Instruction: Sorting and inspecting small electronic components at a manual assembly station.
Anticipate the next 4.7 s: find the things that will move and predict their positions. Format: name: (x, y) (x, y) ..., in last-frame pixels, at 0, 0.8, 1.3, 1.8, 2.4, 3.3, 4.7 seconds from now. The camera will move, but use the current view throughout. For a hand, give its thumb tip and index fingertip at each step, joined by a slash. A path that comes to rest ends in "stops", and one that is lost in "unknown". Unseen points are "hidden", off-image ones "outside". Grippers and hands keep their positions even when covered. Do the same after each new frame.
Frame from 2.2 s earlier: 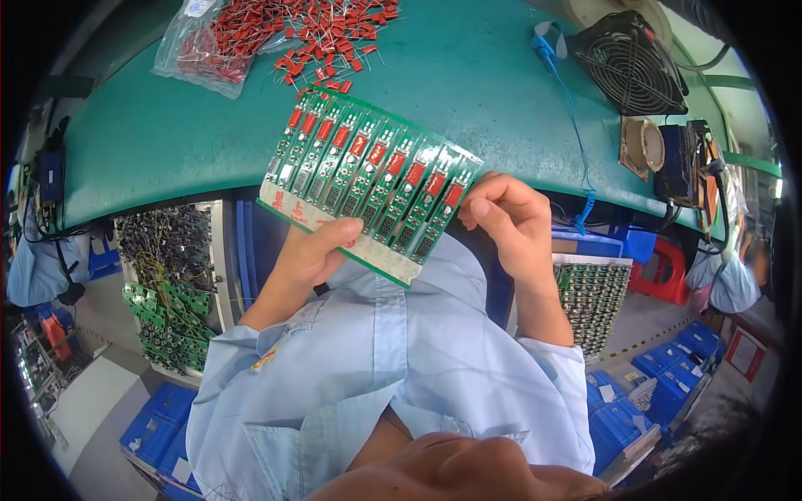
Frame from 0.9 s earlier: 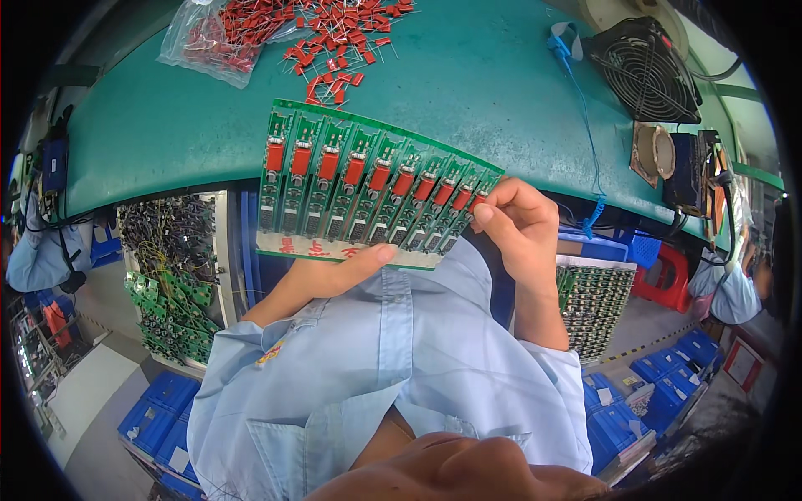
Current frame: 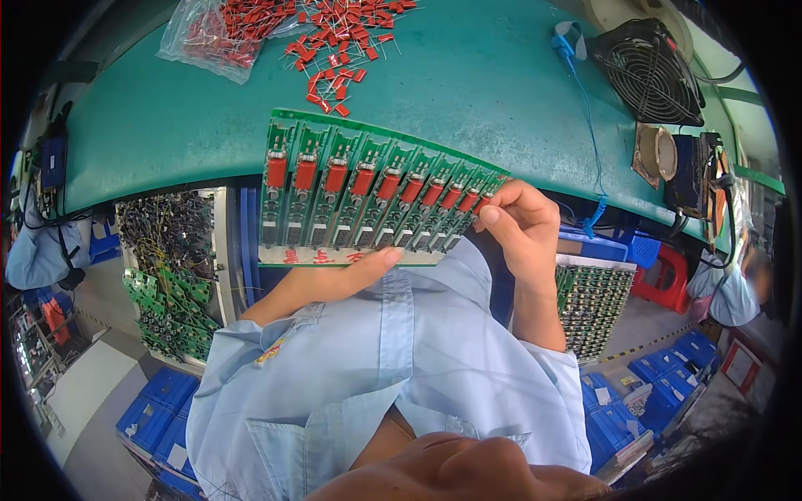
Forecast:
green circuit board panel with tape label: (376, 194) (392, 164) (402, 156) (408, 155) (397, 141) (393, 139) (420, 164)
left hand: (380, 263)/(394, 227) (406, 246)/(419, 183) (417, 252)/(432, 223) (426, 248)/(442, 221) (419, 247)/(440, 210) (422, 242)/(443, 204) (435, 283)/(456, 255)
right hand: (468, 214)/(476, 217) (530, 197)/(525, 197) (530, 196)/(525, 191) (537, 193)/(534, 188) (529, 199)/(524, 196) (516, 192)/(514, 194) (523, 161)/(520, 165)

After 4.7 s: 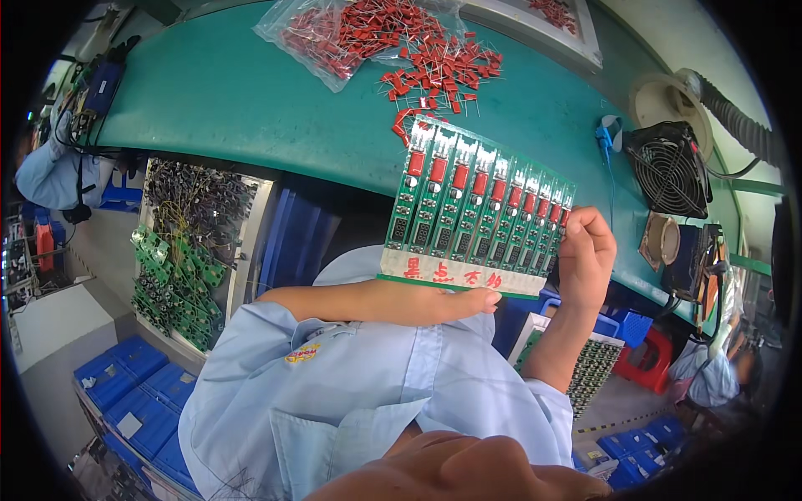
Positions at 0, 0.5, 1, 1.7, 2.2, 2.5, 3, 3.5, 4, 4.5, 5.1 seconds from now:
green circuit board panel with tape label: (480, 208) (482, 214) (475, 193) (503, 118) (498, 63) (482, 59) (489, 69) (506, 45) (490, 74) (495, 85) (495, 92)
left hand: (475, 307)/(492, 289) (474, 318)/(492, 295) (463, 286)/(486, 256) (404, 129)/(469, 95) (373, 4)/(451, 7) outside outside/(471, 34) outside/(495, 28) outside/(458, 2) outside outside
right hand: (559, 223)/(556, 226) (558, 229)/(555, 232) (575, 229)/(571, 217) (585, 240)/(617, 165) (544, 275)/(592, 193) unknown

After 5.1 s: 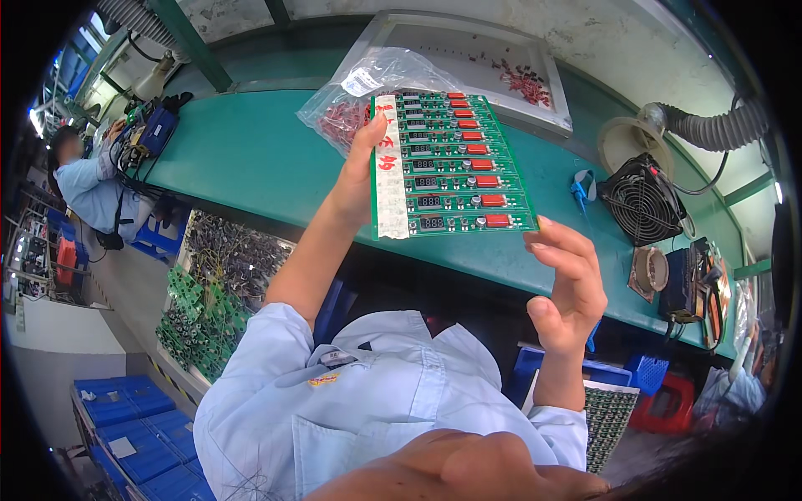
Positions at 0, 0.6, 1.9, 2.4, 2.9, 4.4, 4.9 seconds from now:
green circuit board panel with tape label: (449, 163) (434, 165) (457, 246) (446, 246) (449, 249) (452, 274) (453, 274)
left hand: (369, 108)/(415, 100) (365, 109)/(426, 117) (433, 292)/(453, 289) (433, 295)/(450, 296) (449, 304)/(473, 306) (440, 348)/(454, 347) (451, 339)/(472, 329)
right hand: (510, 305)/(520, 253) (492, 302)/(501, 247) (516, 255)/(513, 236) (507, 261)/(508, 236) (538, 251)/(535, 230) (523, 281)/(529, 285) (522, 283)/(529, 287)

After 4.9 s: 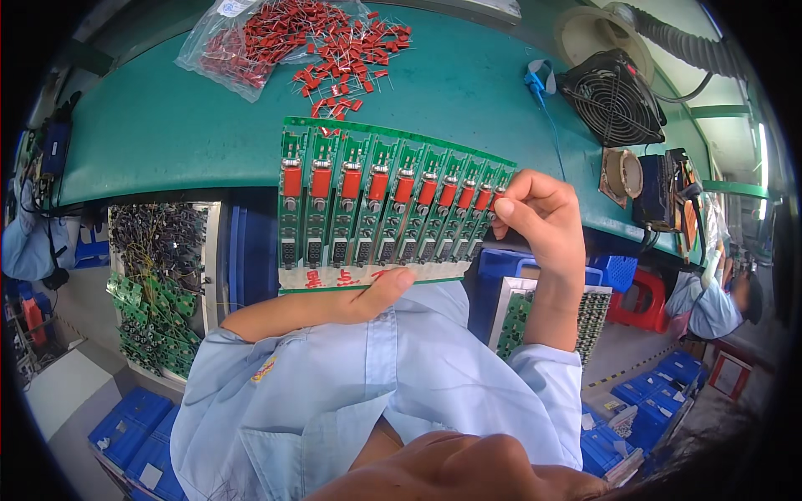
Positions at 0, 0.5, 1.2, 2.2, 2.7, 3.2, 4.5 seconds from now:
green circuit board panel with tape label: (388, 207) (391, 201) (398, 190) (394, 192) (392, 191) (395, 194) (299, 204)
left hand: (402, 287)/(425, 268) (395, 276)/(426, 245) (379, 252)/(417, 221) (372, 247)/(394, 243) (378, 248)/(400, 251) (376, 249)/(392, 252) (317, 241)/(339, 202)

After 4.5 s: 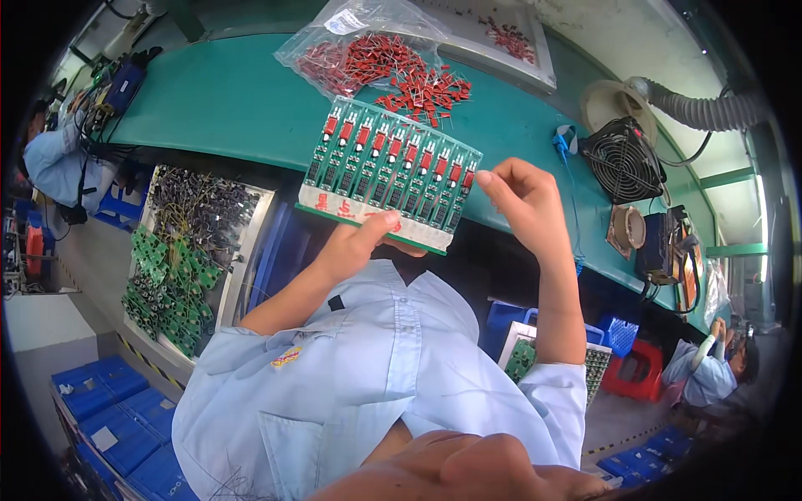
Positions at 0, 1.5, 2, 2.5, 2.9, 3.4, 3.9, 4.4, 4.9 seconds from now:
green circuit board panel with tape label: (390, 172) (370, 118) (483, 132) (317, 2) (222, 75) (234, 94) stops
red capacitor with wire leads: hidden hidden hidden hidden hidden (461, 121) (500, 132) stops
left hand: (379, 220)/(402, 196) (360, 146)/(378, 147) (422, 117)/(463, 92) (308, 37)/(310, 36) (217, 68)/(223, 77) (222, 103)/(221, 121) (442, 76)/(437, 79) (443, 103)/(447, 100) (443, 100)/(447, 96)
right hand: (480, 183)/(481, 196) (435, 100)/(436, 106) (478, 84)/(452, 80) (480, 79)/(466, 80) (500, 33)/(507, 31) (446, 128)/(448, 126) (492, 131)/(490, 125) (493, 141)/(491, 130) (495, 137)/(492, 130)

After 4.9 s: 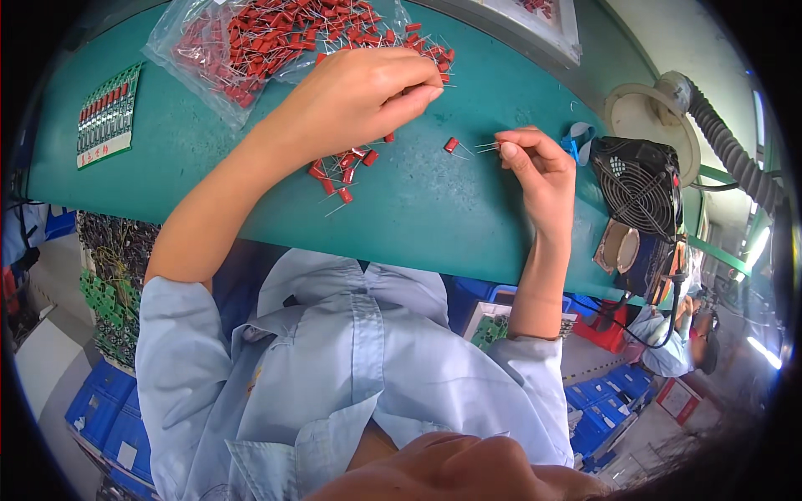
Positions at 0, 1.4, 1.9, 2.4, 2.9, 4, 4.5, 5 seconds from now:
green circuit board panel with tape label: (108, 115) (108, 115) (108, 115) (123, 96) (123, 173) (364, 319) stops
red capacitor with wire leads: (500, 147) (483, 159) (546, 182) (514, 177) (503, 223) (489, 296) stops
left hand: (414, 89)/(422, 81) (434, 83)/(432, 75) (180, 139)/(179, 80) (109, 89)/(90, 89) (81, 177)/(85, 187) (333, 254)/(334, 256) (332, 253)/(333, 256) (337, 259)/(336, 260)
right hand: (492, 145)/(489, 131) (479, 173)/(483, 170) (531, 194)/(529, 192) (500, 193)/(497, 183) (476, 233)/(480, 212) (461, 302)/(475, 288) stops

